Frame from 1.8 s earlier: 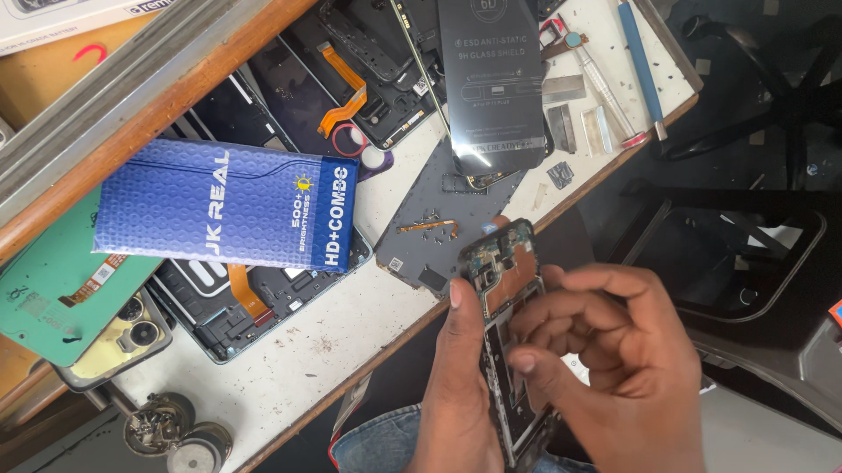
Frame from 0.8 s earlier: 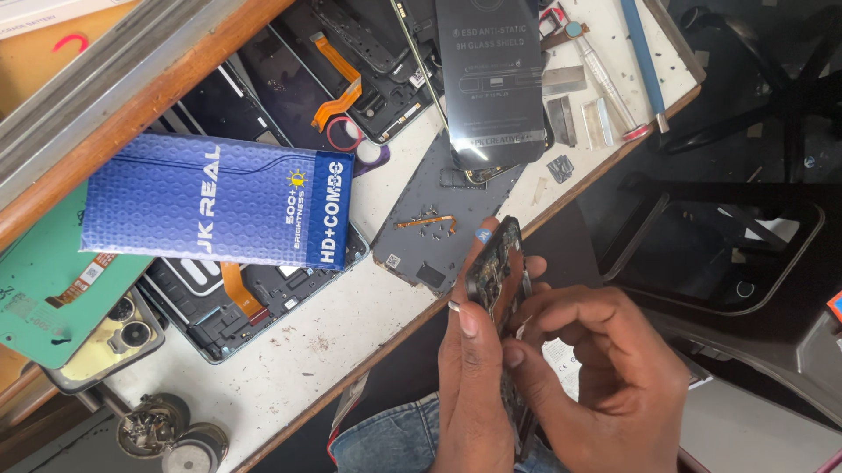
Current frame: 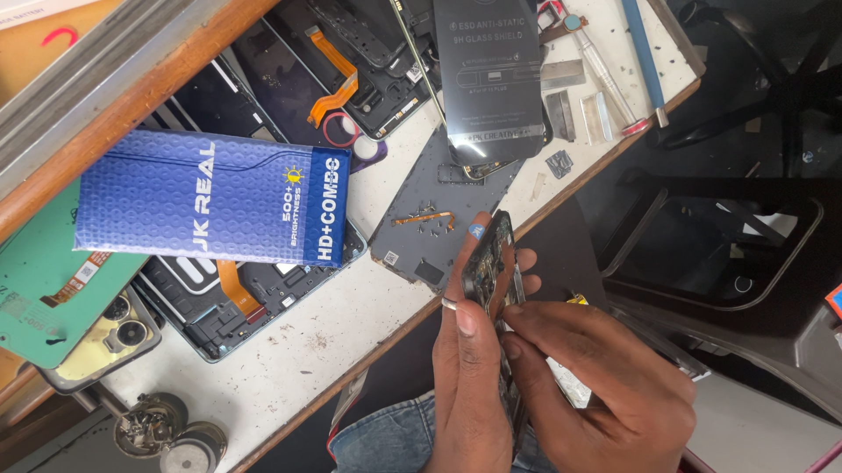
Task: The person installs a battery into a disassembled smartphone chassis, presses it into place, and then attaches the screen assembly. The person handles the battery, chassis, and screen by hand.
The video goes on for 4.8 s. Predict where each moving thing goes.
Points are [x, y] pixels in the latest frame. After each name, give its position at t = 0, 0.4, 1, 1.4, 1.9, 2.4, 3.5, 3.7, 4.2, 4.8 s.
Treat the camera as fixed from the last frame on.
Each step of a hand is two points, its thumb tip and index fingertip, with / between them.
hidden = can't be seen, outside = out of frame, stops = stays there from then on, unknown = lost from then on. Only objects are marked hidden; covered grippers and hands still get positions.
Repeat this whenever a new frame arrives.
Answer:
opened smartphone chassis with screen: [501, 322] [504, 321] [503, 320] [503, 320] [499, 330] [499, 326] [524, 331] [525, 333] [519, 337] [512, 337]
left hand: [449, 305]/[485, 235] [461, 307]/[490, 230] [451, 307]/[488, 228] [456, 310]/[487, 229] [432, 298]/[485, 236] [483, 277]/[507, 238] [519, 310]/[528, 258] [521, 312]/[525, 261] [511, 320]/[513, 274] [499, 304]/[508, 271]
right hand: [517, 338]/[519, 306] [515, 338]/[515, 308] [515, 335]/[514, 303] [512, 332]/[512, 303] [528, 334]/[508, 306] [594, 317]/[621, 265] [514, 345]/[546, 236] [516, 350]/[537, 250] [501, 340]/[522, 271] [495, 341]/[511, 267]

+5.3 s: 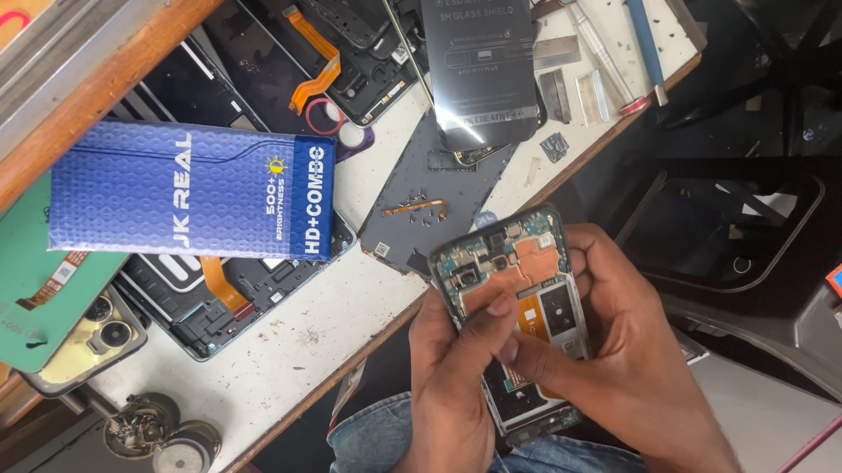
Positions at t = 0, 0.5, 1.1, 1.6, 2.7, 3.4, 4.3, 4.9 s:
opened smartphone chassis with screen: [514, 325] [519, 329] [513, 328] [512, 329] [537, 318] [508, 327] [486, 269] [514, 272]
silver phone battery with yellow edge: [578, 344] [578, 344] [578, 344] [578, 344] [578, 344] [578, 344] [604, 353] [540, 317]
left hand: [502, 300]/[509, 270] [495, 316]/[504, 271] [490, 324]/[505, 298] [486, 338]/[499, 293] [525, 332]/[524, 253] [479, 308]/[505, 259] [462, 274]/[463, 229] [516, 294]/[492, 227]
right hand: [503, 347]/[521, 256] [504, 330]/[520, 276] [500, 338]/[511, 282] [493, 338]/[501, 290] [524, 316]/[513, 259] [639, 297]/[644, 265] [645, 352]/[631, 336] [576, 311]/[583, 279]

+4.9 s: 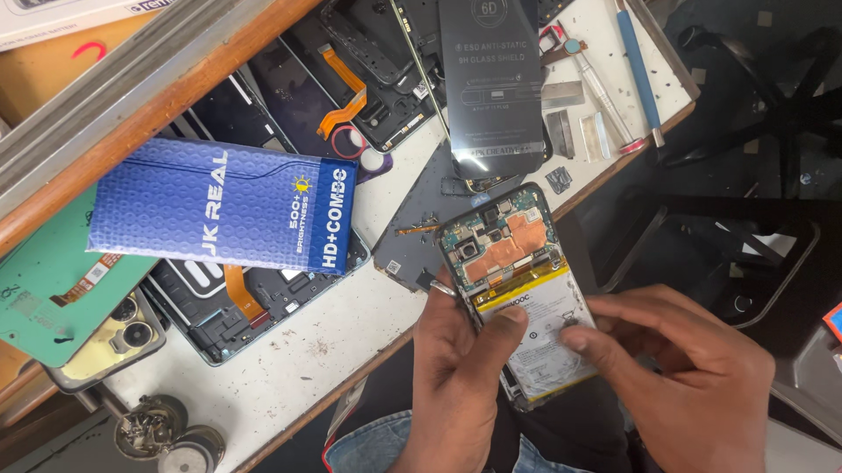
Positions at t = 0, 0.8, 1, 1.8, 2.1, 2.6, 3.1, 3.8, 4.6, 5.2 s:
opened smartphone chassis with screen: [516, 294] [528, 294] [519, 291] [521, 289] [520, 287] [523, 289] [535, 298] [522, 305] [515, 315] [540, 322]
silver phone battery with yellow edge: [541, 334] [552, 335] [547, 334] [535, 326] [525, 323] [524, 325] [533, 331] [526, 343] [512, 345] [512, 346]
left hand: [517, 315]/[496, 251] [474, 291]/[497, 253] [458, 281]/[500, 257] [447, 284]/[496, 257] [488, 292]/[502, 249] [528, 304]/[515, 245] [534, 310]/[528, 255] [504, 294]/[517, 265] [501, 299]/[514, 270] [530, 333]/[533, 305]
right hand: [576, 336]/[582, 306] [601, 326]/[592, 308] [601, 332]/[589, 317] [590, 321]/[582, 307] [579, 311]/[589, 296] [558, 354]/[571, 295] [545, 381]/[542, 323] [533, 392]/[530, 328] [547, 397]/[536, 312] [577, 325]/[569, 266]

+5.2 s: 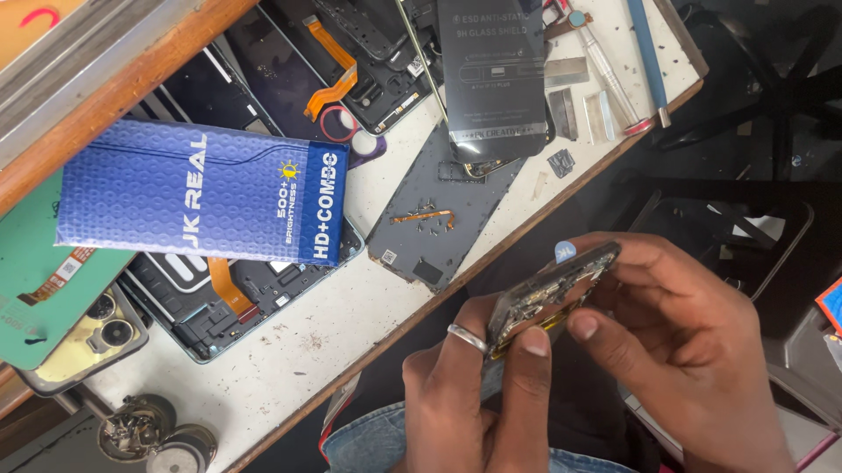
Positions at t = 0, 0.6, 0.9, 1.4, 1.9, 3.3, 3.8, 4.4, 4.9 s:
opened smartphone chassis with screen: [542, 313] [546, 314] [551, 312] [552, 316] [569, 325] [549, 322] [537, 328] [552, 355] [546, 366]
left hand: [534, 326]/[536, 296] [530, 329]/[533, 299] [532, 328]/[536, 301] [530, 333]/[530, 306] [549, 343]/[540, 316] [533, 339]/[522, 314] [518, 351]/[511, 319] [534, 374]/[514, 343] [526, 383]/[508, 346]
right hand: [579, 315]/[571, 254] [570, 317]/[563, 267] [564, 314]/[556, 275] [571, 317]/[567, 281] [583, 327]/[587, 292] [573, 322]/[558, 291] [567, 320]/[554, 301] [573, 323]/[559, 315] [570, 338]/[548, 321]

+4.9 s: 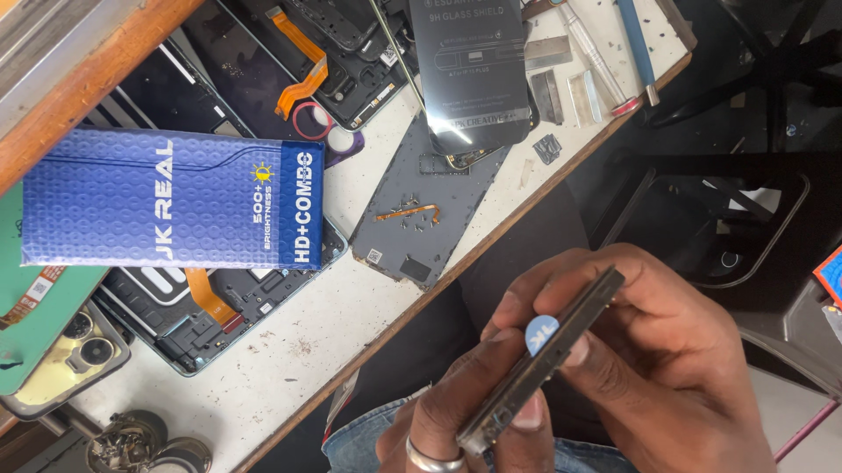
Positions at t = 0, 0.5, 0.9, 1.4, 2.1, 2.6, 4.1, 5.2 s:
opened smartphone chassis with screen: [541, 360] [545, 375] [507, 338] [489, 321] [510, 328] [497, 306] [479, 399] [510, 352]
silver phone battery with yellow edge: hidden hidden [527, 367] [506, 356] [518, 366] [510, 345] [537, 436] hidden
left hand: [521, 378]/[502, 341] [523, 377]/[502, 350] [511, 352]/[498, 320] [487, 316]/[462, 267] [492, 320]/[496, 270] [479, 300]/[481, 262] [409, 383]/[458, 355] [511, 281]/[525, 278]
right hand: [564, 330]/[541, 314] [565, 338]/[549, 317] [567, 333]/[531, 294] [541, 308]/[511, 266] [555, 296]/[540, 249] [536, 301]/[525, 239] [524, 350]/[504, 316] [559, 382]/[567, 352]

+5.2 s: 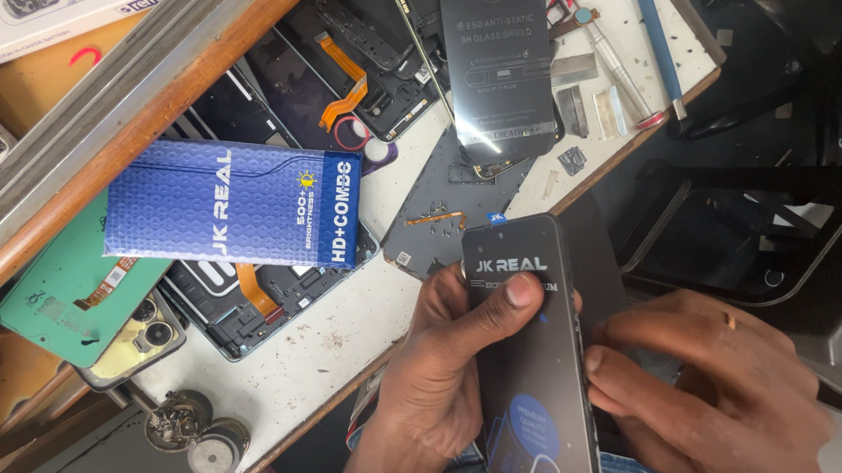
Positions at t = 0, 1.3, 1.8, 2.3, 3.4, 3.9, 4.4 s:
opened smartphone chassis with screen: [529, 355] [517, 369] [518, 363] [509, 365] stops
left hand: [531, 285]/[545, 284] [533, 302]/[533, 279] [533, 297]/[529, 276] [522, 296]/[520, 278] [524, 303]/[522, 285] [526, 302]/[516, 271] [525, 302]/[519, 274]
right hand: [578, 388]/[585, 357] [597, 410]/[581, 366] [607, 405]/[585, 363] [593, 401]/[581, 365] [587, 418]/[582, 371] stops

